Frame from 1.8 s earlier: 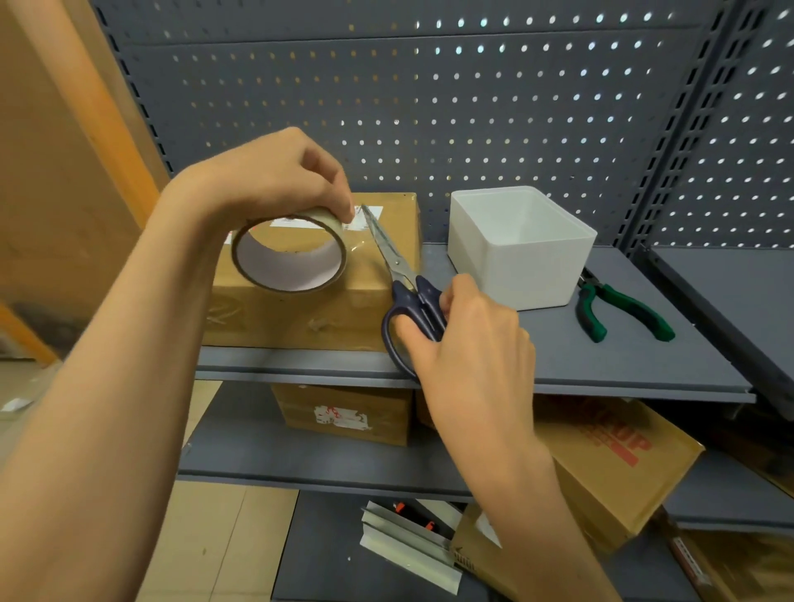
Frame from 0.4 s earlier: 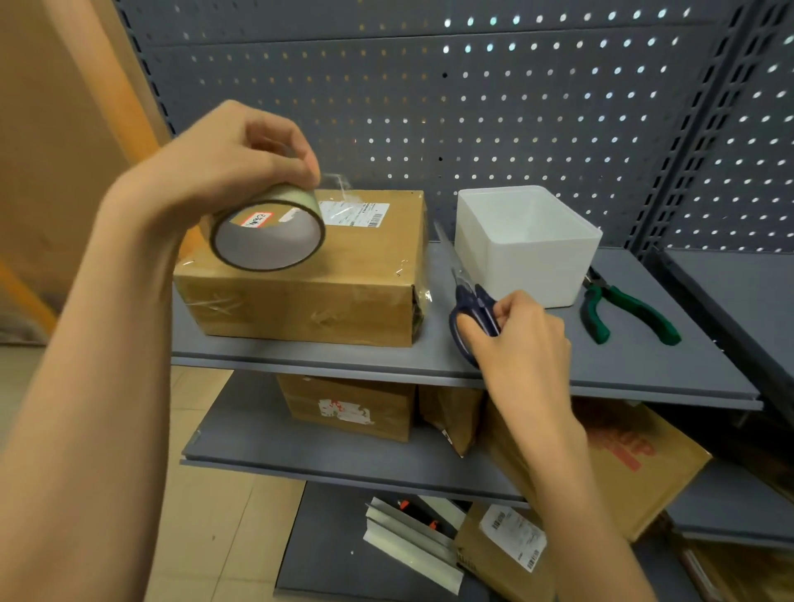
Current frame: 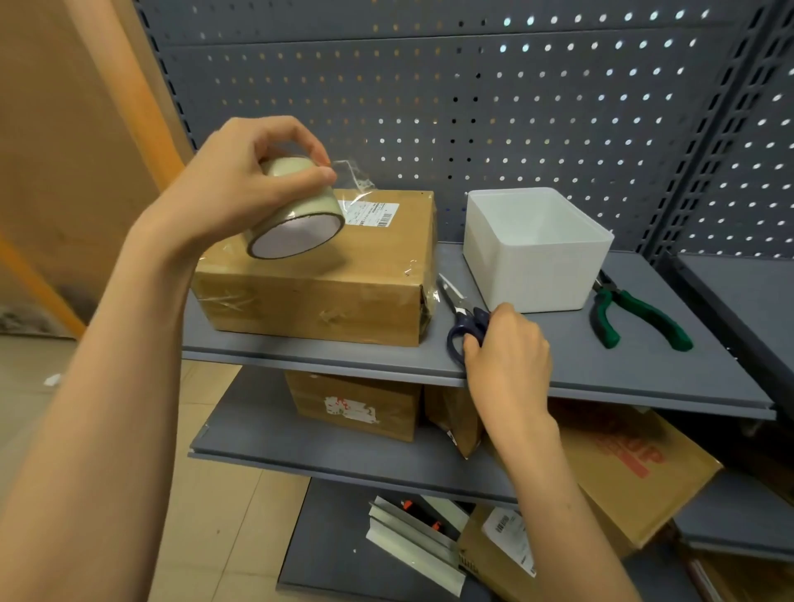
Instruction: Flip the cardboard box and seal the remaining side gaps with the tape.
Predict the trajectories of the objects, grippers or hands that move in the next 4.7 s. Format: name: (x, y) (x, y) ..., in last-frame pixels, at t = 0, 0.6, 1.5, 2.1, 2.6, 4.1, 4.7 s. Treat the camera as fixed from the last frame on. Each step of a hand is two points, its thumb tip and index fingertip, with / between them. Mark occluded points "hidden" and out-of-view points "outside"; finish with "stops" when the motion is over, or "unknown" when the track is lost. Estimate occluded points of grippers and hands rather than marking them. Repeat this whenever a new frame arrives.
roll of clear tape: (293, 211) (213, 191) (145, 305) (119, 303) stops
dark blue-handled scissors: (464, 318) (482, 335) stops
left hand: (344, 168)/(334, 165) (252, 174)/(242, 155) (173, 306)/(160, 297) (361, 257)/(382, 217) (400, 294)/(422, 252) (400, 287)/(426, 239) (212, 263)/(229, 230)
right hand: (472, 327)/(490, 319) (466, 267)/(465, 264) (401, 248)/(408, 233) (451, 261)/(445, 239) (400, 308)/(431, 259) (410, 294)/(435, 254) (374, 276)/(372, 232)

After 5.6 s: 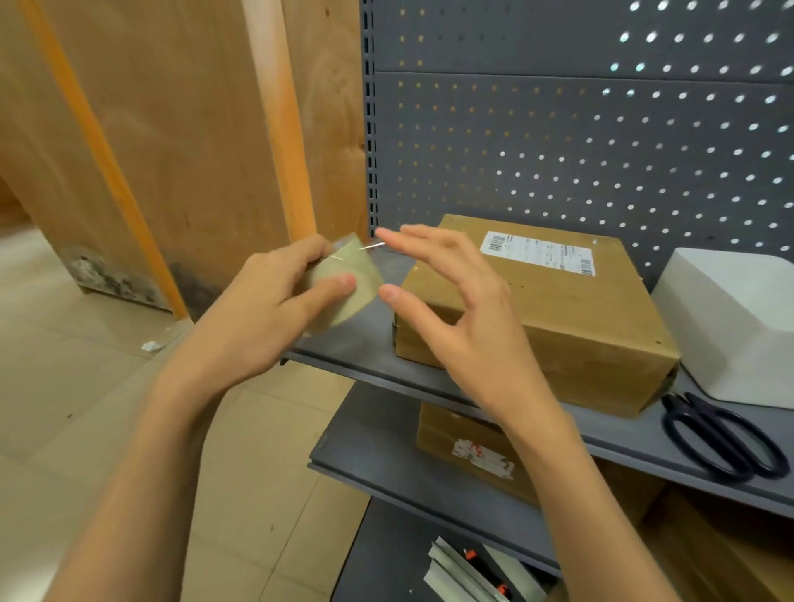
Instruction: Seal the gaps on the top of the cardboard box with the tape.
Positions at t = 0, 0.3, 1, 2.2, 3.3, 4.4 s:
roll of clear tape: (340, 284) (376, 306) (465, 285) (440, 240) (440, 244) (445, 246)
dark blue-handled scissors: (705, 425) (705, 425) (705, 425) (705, 425) (705, 425) (679, 404)
left hand: (362, 270)/(344, 289) (396, 300)/(375, 315) (527, 280)/(477, 286) (494, 257)/(473, 228) (482, 249)/(477, 240) (484, 250)/(474, 244)
right hand: (384, 284)/(377, 230) (406, 287)/(398, 268) (518, 257)/(508, 270) (553, 262)/(564, 263) (478, 294)/(490, 258) (677, 400)/(690, 409)

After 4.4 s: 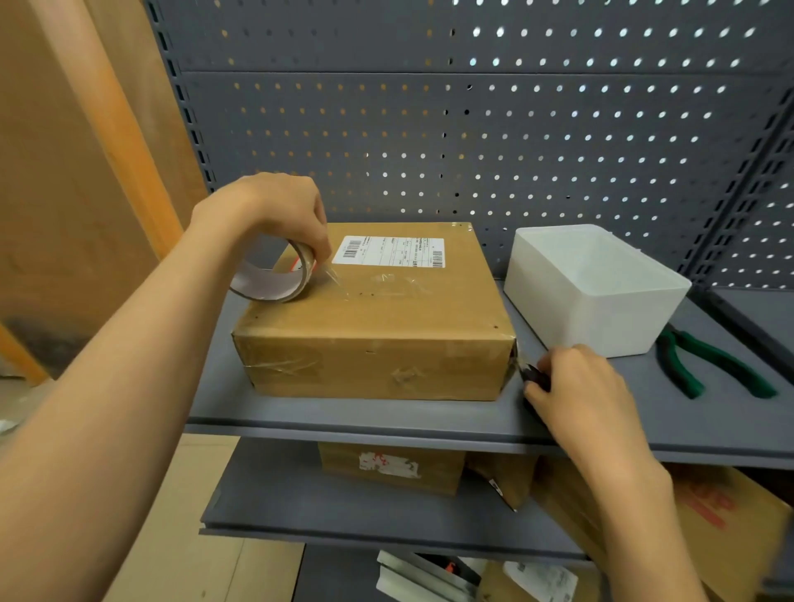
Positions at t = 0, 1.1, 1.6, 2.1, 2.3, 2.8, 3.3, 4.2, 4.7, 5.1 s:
roll of clear tape: (272, 268) (272, 269) (269, 269) (270, 270) (270, 270) (273, 269) (225, 256) (286, 224) (226, 241) (198, 320)
dark blue-handled scissors: (533, 375) (543, 275) (399, 344) (338, 320) (335, 317) (341, 318) (342, 303) (538, 365) (528, 392) (528, 392)
left hand: (332, 260)/(320, 256) (330, 260)/(321, 257) (328, 258)/(318, 258) (328, 258)/(321, 255) (326, 260)/(319, 257) (331, 257)/(324, 266) (295, 212)/(291, 223) (312, 184)/(306, 175) (239, 198)/(217, 195) (217, 287)/(194, 288)
right hand: (528, 373)/(541, 379) (535, 295)/(568, 288) (375, 373)/(427, 329) (332, 328)/(371, 295) (335, 326)/(367, 297) (344, 331)/(363, 309) (339, 301)/(370, 309) (537, 361)/(557, 371) (558, 310)/(552, 310) (498, 273)/(488, 278)

